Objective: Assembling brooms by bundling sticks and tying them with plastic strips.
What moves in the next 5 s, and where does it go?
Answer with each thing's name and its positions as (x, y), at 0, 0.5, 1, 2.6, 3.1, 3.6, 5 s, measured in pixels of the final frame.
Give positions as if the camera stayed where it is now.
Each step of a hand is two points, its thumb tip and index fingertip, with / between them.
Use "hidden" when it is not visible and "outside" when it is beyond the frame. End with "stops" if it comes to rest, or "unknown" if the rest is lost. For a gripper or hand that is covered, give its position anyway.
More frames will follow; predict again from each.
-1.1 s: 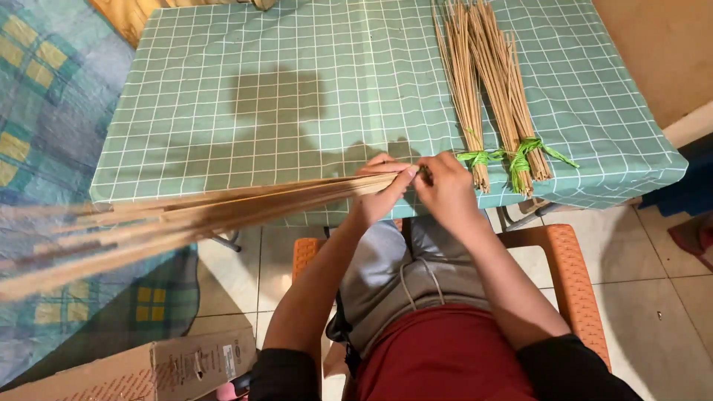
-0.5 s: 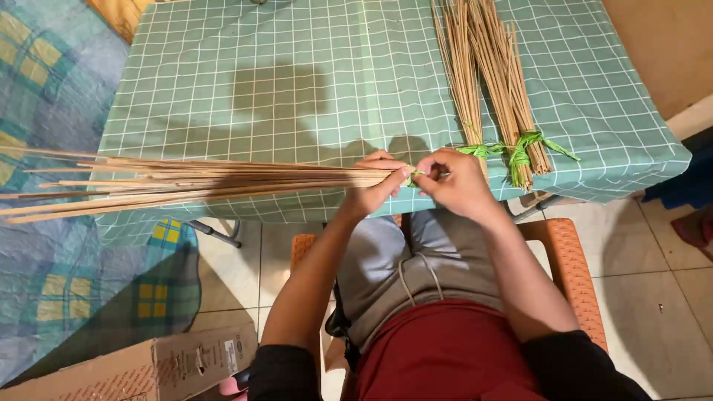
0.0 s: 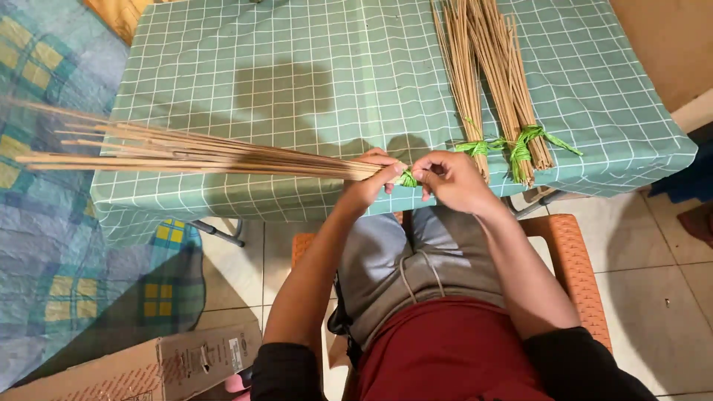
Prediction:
stick bundle tied with green strip: (228, 159) (242, 147) (261, 105) (461, 50) stops
stick bundle tied with green strip: (521, 91) (521, 91) (521, 91) (521, 91) (521, 91) (521, 91) (553, 69)
left hand: (399, 164)/(401, 163) (395, 163)/(397, 162) (390, 164)/(386, 164) (371, 268)/(377, 279) unknown
right hand: (415, 174)/(412, 176) (419, 169)/(420, 177) (417, 182)/(413, 189) (577, 276)/(587, 287) unknown

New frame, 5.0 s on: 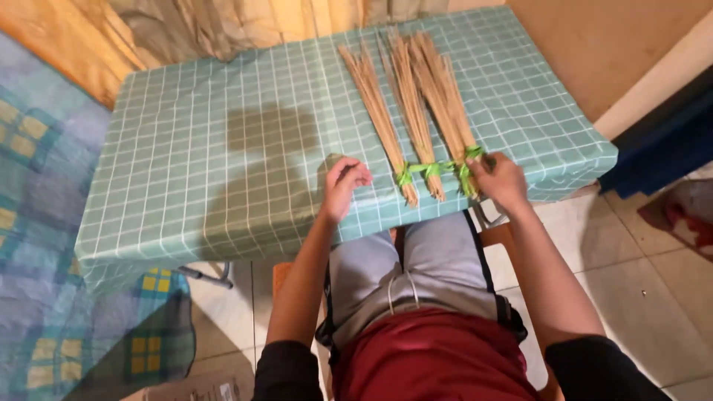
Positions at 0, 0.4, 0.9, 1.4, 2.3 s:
stick bundle tied with green strip: (457, 109) (453, 93) (436, 88) (298, 165) (290, 172)
right hand: (468, 162)/(480, 162) (492, 143)/(483, 154) (467, 158)/(457, 156) (411, 194)/(414, 184) (408, 184)/(408, 181)

